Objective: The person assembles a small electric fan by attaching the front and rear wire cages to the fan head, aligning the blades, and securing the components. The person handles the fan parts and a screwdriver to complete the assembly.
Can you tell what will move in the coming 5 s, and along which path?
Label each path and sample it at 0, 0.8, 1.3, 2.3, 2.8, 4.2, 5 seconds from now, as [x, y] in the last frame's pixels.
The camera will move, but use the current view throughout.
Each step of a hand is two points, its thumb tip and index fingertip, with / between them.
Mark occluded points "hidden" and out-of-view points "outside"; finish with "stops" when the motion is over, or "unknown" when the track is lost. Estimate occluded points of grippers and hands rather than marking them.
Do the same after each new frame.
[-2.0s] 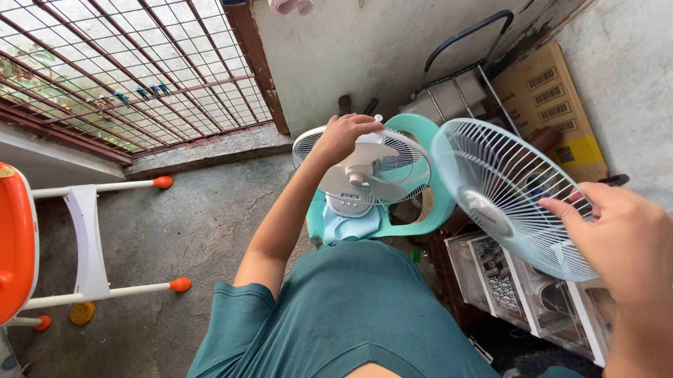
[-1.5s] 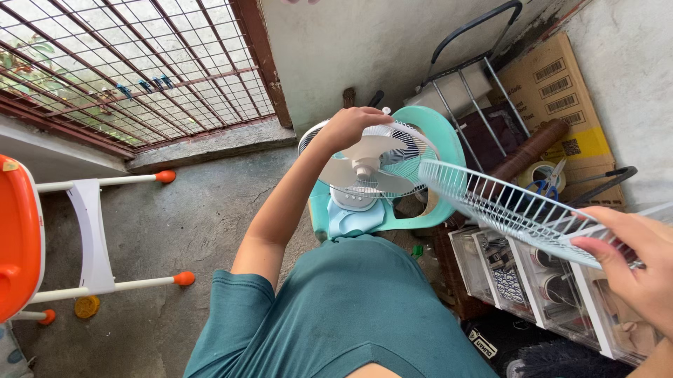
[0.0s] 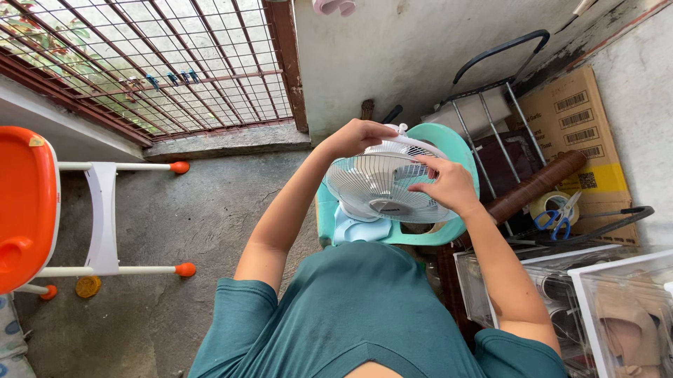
light blue front wire fan cage: [389, 189] [389, 159] [398, 168] [503, 115] [595, 23] [564, 139] [624, 172]
white plastic fan rim ring: [385, 171] [384, 167] [385, 167] [398, 154] [404, 152] [436, 187] [635, 106]
white electric fan with rear cage: [373, 181] [374, 178] [372, 178] [382, 171] [382, 164] [373, 170] [373, 170]
left hand: [380, 142]/[396, 133] [383, 141]/[397, 133] [379, 137]/[394, 127] [402, 134]/[401, 122] [408, 150]/[397, 142] [401, 183]/[398, 185] [436, 101]/[423, 88]
right hand: [409, 192]/[415, 160] [396, 175]/[416, 139] [393, 167]/[418, 132] [446, 120]/[451, 104] [444, 131]/[450, 122] [477, 229]/[489, 194] outside

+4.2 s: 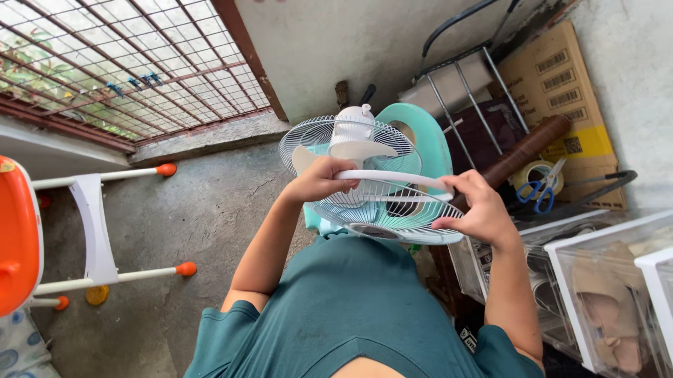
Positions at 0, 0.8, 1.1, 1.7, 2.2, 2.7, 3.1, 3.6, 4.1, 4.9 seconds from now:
light blue front wire fan cage: [385, 213] [536, 172] [548, 117] [508, 113] [502, 113] [453, 111] stops
white plastic fan rim ring: [391, 186] [584, 84] [610, 95] [504, 80] [497, 84] [506, 62] [484, 9] outside [346, 38] [342, 51]
left hand: [356, 185]/[353, 187] [385, 93]/[375, 78] [374, 87]/[368, 77] [349, 88]/[356, 82] [342, 84]/[349, 79] [346, 86]/[351, 81] [414, 81]/[402, 58] [350, 78]/[345, 74] [313, 100]/[308, 96] [276, 137]/[273, 129]
right hand: [435, 226]/[446, 187] [664, 210]/[668, 206] outside [461, 105]/[471, 99] [450, 106]/[450, 105] [452, 93]/[457, 99] [426, 97]/[429, 98] [436, 123]/[445, 102] [443, 144]/[438, 142] [490, 14]/[466, 6]

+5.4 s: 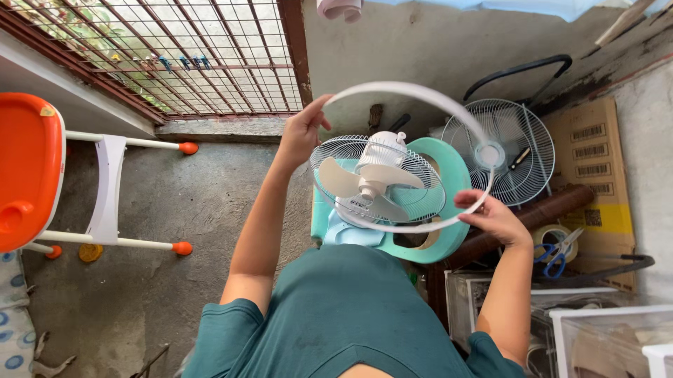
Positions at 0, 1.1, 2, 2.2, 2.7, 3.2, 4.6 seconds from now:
white plastic fan rim ring: [403, 156] [364, 186] [367, 181] [370, 180] [373, 175] [358, 182] [423, 105]
left hand: [322, 113]/[332, 95] [337, 147]/[339, 140] [307, 166]/[308, 161] [310, 167]/[312, 163] [314, 162]/[316, 161] [293, 163]/[297, 161] [415, 80]/[430, 78]
right hand: [461, 216]/[459, 195] [415, 173]/[421, 161] [413, 173]/[421, 165] [411, 171]/[421, 163] [427, 176]/[429, 162] [412, 200]/[425, 189] [508, 152]/[507, 151]

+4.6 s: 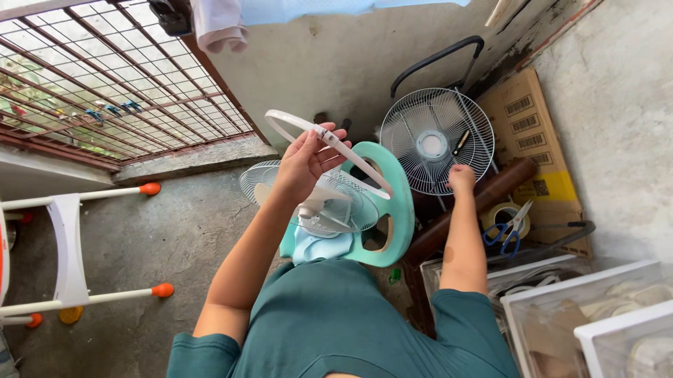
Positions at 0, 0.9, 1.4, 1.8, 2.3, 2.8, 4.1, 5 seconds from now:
white plastic fan rim ring: [329, 153] [334, 157] [319, 171] [329, 137] [367, 157] [341, 194] [300, 187] [298, 183]
black and yellow screwdriver: [460, 146] [460, 146] [502, 145] [505, 157] [511, 187] [495, 200] [464, 191] [455, 194]
left hand: [313, 132]/[331, 125] [314, 132]/[332, 125] [295, 144]/[315, 135] [293, 131]/[328, 124] [327, 185]/[322, 161] [309, 213]/[304, 198] [320, 221]/[319, 210] [323, 219]/[325, 207]
right hand: [450, 162]/[450, 161] [466, 166]/[463, 163] [528, 139]/[511, 136] [408, 154]/[397, 141] [395, 180]/[407, 186] [367, 209]/[371, 204] [364, 211]/[358, 201] [350, 208]/[353, 202]

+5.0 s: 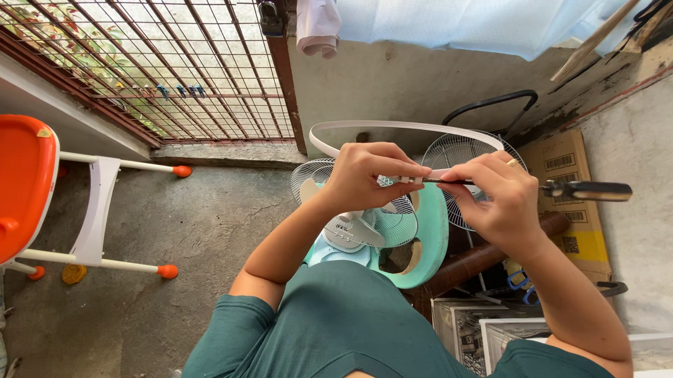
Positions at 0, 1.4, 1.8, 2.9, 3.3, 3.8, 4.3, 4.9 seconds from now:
white plastic fan rim ring: [406, 150] [399, 154] [399, 154] [390, 161] [383, 163] [398, 164] [393, 157] [378, 152]
black and yellow screwdriver: [538, 188] [522, 188] [530, 188] [527, 195] [512, 209] [538, 188] [520, 191] [503, 190]
left hand: [417, 187]/[428, 173] [414, 187]/[423, 169] [415, 188]/[422, 174] [418, 185]/[420, 170] [417, 185]/[420, 171] [420, 189]/[422, 174] [421, 187]/[424, 173] [413, 166]/[412, 153]
right hand: [442, 183]/[448, 176] [435, 186]/[433, 173] [438, 186]/[438, 175] [435, 184]/[436, 173] [443, 186]/[434, 170] [444, 185]/[441, 174] [438, 183]/[439, 172] [505, 143]/[501, 132]

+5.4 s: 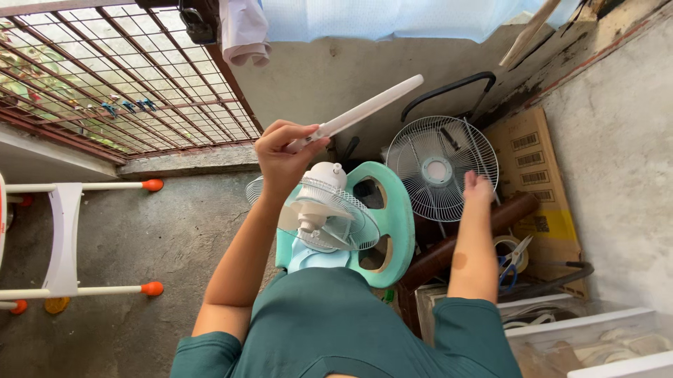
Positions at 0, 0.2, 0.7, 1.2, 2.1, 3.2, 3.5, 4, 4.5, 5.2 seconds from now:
white plastic fan rim ring: [352, 116] [355, 111] [371, 73] [314, 138] [296, 250] [299, 239] [299, 236] [313, 235] [311, 237] [303, 241]
left hand: [326, 141]/[316, 128] [312, 128]/[304, 119] [250, 128]/[251, 119] [193, 199]/[198, 190] [249, 241]/[237, 226] [244, 238]/[243, 229] [249, 245]/[246, 234] [283, 263]/[283, 252] [289, 265]/[291, 258] [237, 235]/[235, 221]
right hand: [485, 173]/[480, 178] [469, 180]/[458, 172] [463, 137]/[460, 132] [435, 172]/[424, 164] [326, 248]/[328, 236] [340, 260]/[348, 244] [345, 271]/[354, 253] [359, 278]/[367, 267] stops

